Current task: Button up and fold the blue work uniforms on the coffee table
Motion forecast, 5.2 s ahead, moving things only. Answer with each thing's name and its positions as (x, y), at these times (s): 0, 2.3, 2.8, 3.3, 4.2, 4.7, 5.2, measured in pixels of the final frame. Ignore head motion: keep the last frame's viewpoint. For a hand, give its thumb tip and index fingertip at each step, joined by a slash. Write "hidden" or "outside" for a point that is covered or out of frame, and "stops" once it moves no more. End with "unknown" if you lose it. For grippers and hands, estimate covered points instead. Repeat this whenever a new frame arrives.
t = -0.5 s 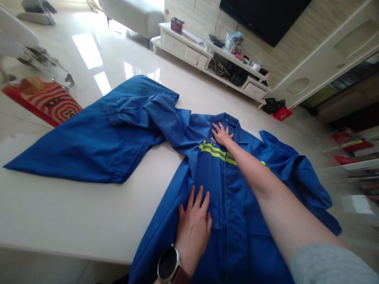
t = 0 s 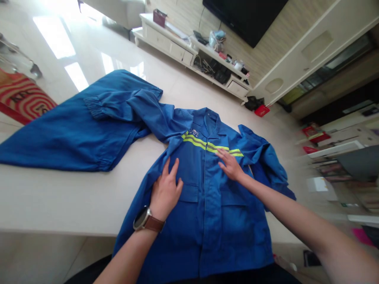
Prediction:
blue work jacket with yellow stripes: (204, 177) (202, 177) (203, 177) (204, 177) (207, 179) (210, 178) (215, 178)
left hand: (179, 178)/(177, 159) (173, 172)/(168, 158) (173, 172)/(167, 158) (173, 173)/(167, 159) (170, 173)/(167, 159) (143, 126)/(135, 123) (198, 98)/(200, 80)
right hand: (219, 162)/(214, 153) (284, 166)/(276, 166) (357, 170)/(346, 162) unknown

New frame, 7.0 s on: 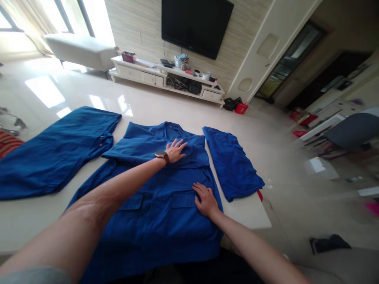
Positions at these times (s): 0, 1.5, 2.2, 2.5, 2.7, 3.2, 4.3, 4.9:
left hand: (185, 154)/(187, 145) (80, 206)/(88, 192) stops
right hand: (197, 198)/(192, 188) (218, 217)/(212, 202) stops

